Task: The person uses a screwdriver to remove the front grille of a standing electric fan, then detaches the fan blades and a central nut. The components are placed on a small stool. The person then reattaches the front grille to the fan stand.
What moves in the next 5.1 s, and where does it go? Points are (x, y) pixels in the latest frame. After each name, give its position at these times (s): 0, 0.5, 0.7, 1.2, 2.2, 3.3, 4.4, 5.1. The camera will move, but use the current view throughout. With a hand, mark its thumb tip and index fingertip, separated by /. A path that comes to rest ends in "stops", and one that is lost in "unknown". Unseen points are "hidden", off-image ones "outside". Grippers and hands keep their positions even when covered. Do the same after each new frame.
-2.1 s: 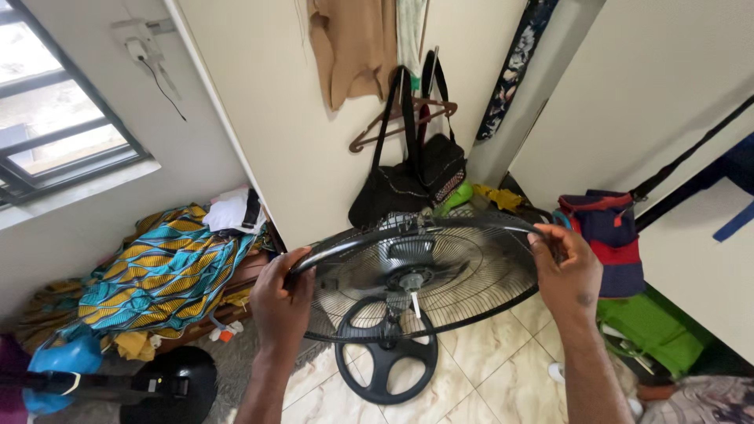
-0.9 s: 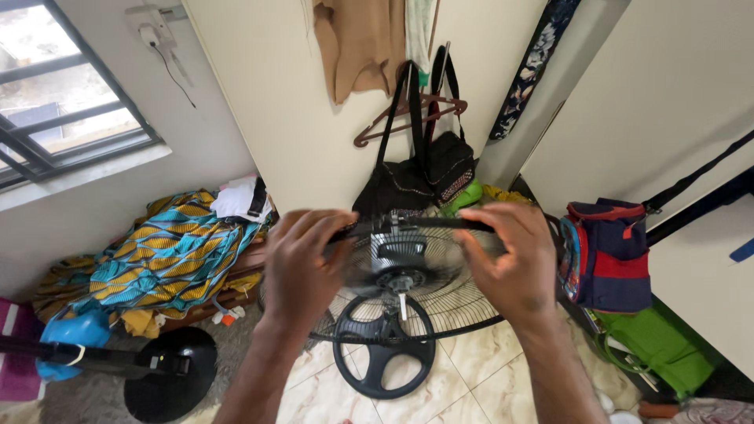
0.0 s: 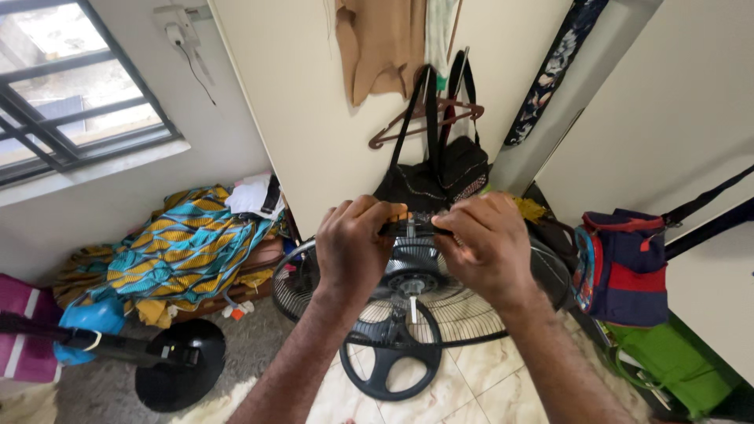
black plastic fan rim ring: (421, 284) (407, 298) (400, 312) (372, 336) outside outside outside outside
left hand: (389, 219)/(396, 210) (377, 234)/(381, 214) (368, 252)/(371, 223) (324, 294)/(314, 283) outside outside outside outside
right hand: (432, 235)/(438, 220) (475, 245)/(439, 228) (479, 258)/(444, 242) (480, 288)/(461, 271) (364, 401)/(358, 341) outside outside outside

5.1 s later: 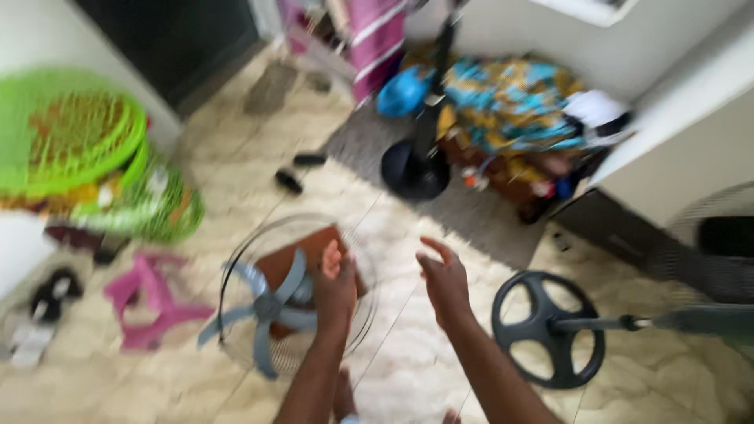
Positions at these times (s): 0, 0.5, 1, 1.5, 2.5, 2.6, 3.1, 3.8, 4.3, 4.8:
black wire fan grille with open hub: (721, 265) (721, 265) (721, 265) (721, 265) outside (747, 330) (732, 326) (728, 334) (709, 345) (679, 337)
left hand: (349, 258)/(336, 246) (540, 334)/(530, 315) (706, 390)/(683, 371) outside outside outside outside outside outside/(752, 157) (721, 162)/(707, 170)
right hand: (419, 255)/(421, 241) (698, 396)/(678, 372) outside outside outside outside outside outside outside outside

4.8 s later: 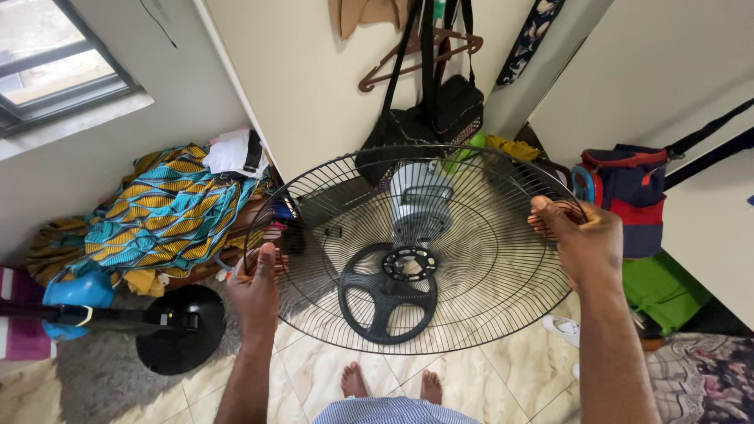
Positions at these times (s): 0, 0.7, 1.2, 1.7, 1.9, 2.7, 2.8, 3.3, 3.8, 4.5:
black wire fan grille with open hub: (409, 264) (398, 286) (436, 352) outside outside outside outside outside outside (247, 374)
left hand: (267, 252)/(273, 250) (239, 272)/(249, 270) (246, 349)/(250, 340) outside outside outside outside outside outside outside
right hand: (537, 203)/(544, 213) (524, 217)/(523, 216) (561, 254)/(560, 239) (545, 302)/(534, 282) (495, 333)/(481, 308) (338, 423)/(340, 370) outside/(333, 393) (312, 397)/(305, 378) (318, 339)/(314, 328) (325, 314)/(322, 306)

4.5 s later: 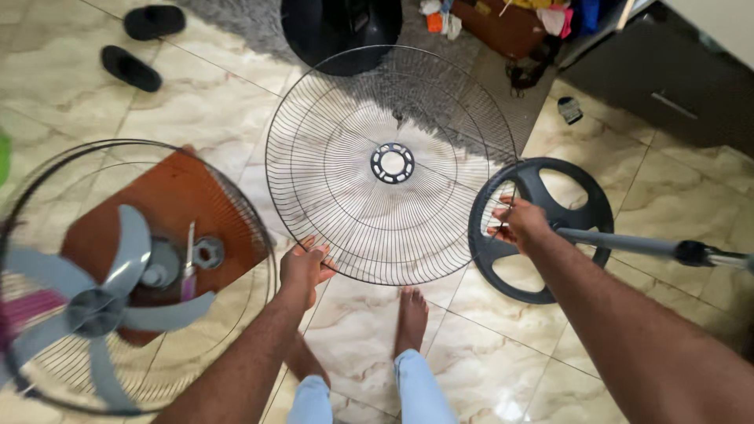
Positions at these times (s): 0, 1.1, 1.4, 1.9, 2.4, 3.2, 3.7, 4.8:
black wire fan grille with open hub: (392, 163) (381, 176) (369, 187) stops
left hand: (324, 250)/(315, 240) (330, 252)/(315, 241) (346, 254)/(334, 247) (344, 239)/(332, 223) unknown
right hand: (497, 212)/(499, 200) (450, 209)/(454, 201) (444, 222)/(448, 223) (467, 216)/(458, 206) unknown

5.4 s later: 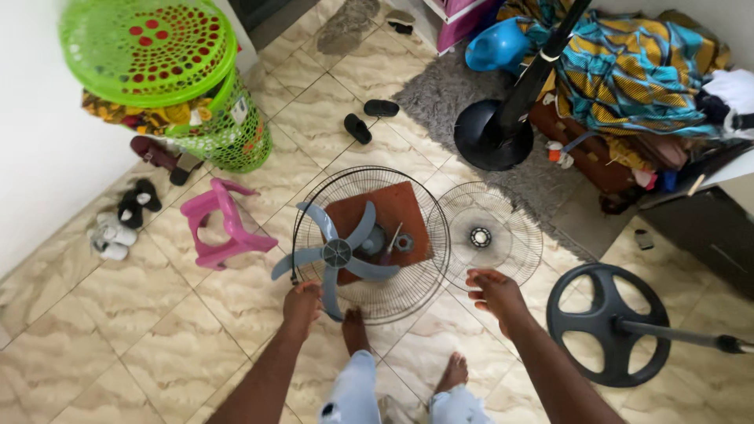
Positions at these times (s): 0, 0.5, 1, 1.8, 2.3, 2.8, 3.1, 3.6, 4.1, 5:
black plastic fan rim ring: (370, 244) (370, 244) (368, 248) (355, 235) stops
black wire fan grille with open hub: (479, 237) (479, 237) (479, 237) (479, 237) (479, 237) (484, 243) (494, 247) (584, 271) (688, 344) (682, 415)
left hand: (317, 287)/(320, 283) (312, 277)/(313, 276) (326, 275)/(321, 264) (465, 269)/(462, 264) (483, 260)/(476, 253) (509, 238)/(502, 233) (511, 242)/(504, 237) (533, 244)/(529, 237) (603, 339)/(596, 319) (699, 404)/(681, 408)
right hand: (475, 275)/(469, 274) (436, 285)/(434, 284) (447, 264)/(455, 261) (491, 283)/(488, 290) (511, 289)/(508, 292) (497, 296)/(496, 296) (515, 296)/(513, 295) (628, 376)/(623, 368) outside outside

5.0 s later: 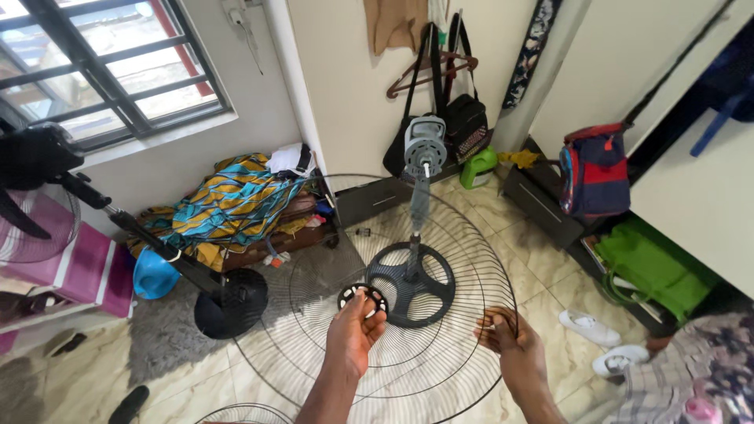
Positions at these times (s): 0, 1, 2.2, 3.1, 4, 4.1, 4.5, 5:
black wire fan grille with open hub: (362, 304) (368, 217) (421, 169) (429, 164) (425, 162) stops
left hand: (359, 292)/(370, 297) (373, 216)/(377, 218) (420, 171)/(426, 175) (355, 152)/(325, 146) (331, 154)/(333, 161) (331, 151)/(333, 158) (333, 146)/(336, 152) (335, 143)/(338, 149)
right hand: (498, 318)/(488, 313) (447, 190)/(461, 159) (504, 105)/(505, 101) (502, 89)/(501, 87) (516, 123)/(515, 119) stops

